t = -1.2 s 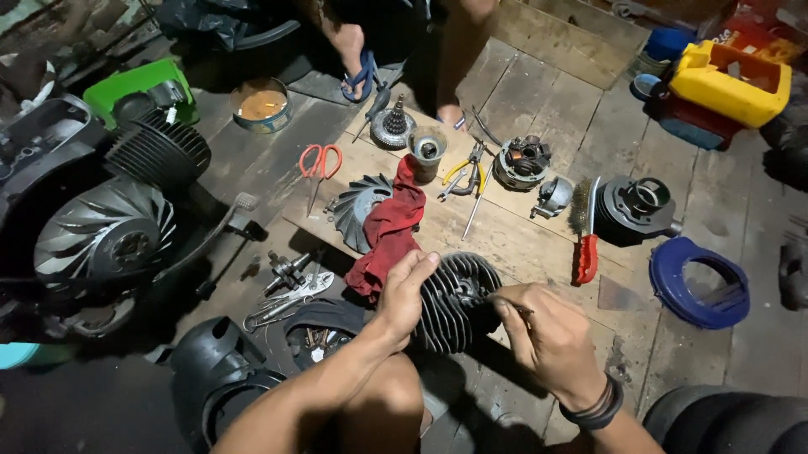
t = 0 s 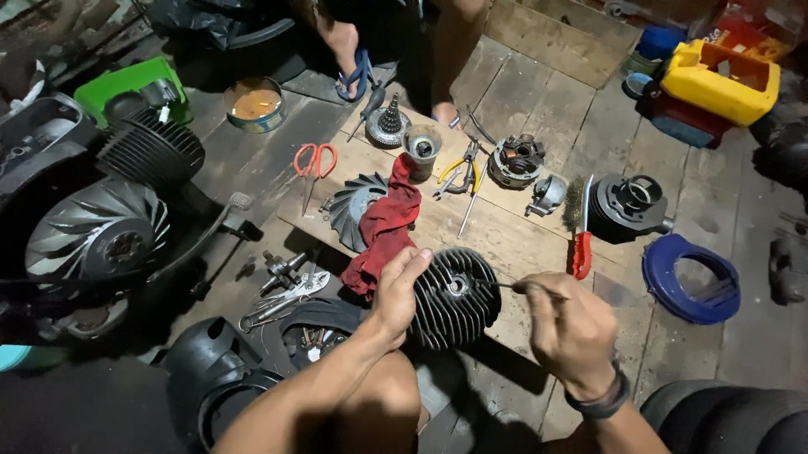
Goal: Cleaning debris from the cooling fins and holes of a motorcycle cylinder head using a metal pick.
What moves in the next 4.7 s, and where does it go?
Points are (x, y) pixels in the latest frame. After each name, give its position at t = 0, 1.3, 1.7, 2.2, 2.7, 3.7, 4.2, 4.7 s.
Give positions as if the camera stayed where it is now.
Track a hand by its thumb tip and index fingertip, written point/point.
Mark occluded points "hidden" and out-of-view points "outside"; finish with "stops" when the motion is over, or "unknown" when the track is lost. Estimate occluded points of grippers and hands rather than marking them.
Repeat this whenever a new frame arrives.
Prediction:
thin metal pick: (519, 288) (511, 300) (517, 301) (514, 310) (519, 313) (518, 300) (513, 306) (496, 306)
right hand: (532, 288)/(524, 287) (510, 300)/(502, 298) (519, 300)/(506, 300) (513, 307)/(501, 306) (520, 314)/(508, 313) (521, 297)/(509, 299) (514, 306)/(506, 307) (488, 307)/(489, 313)

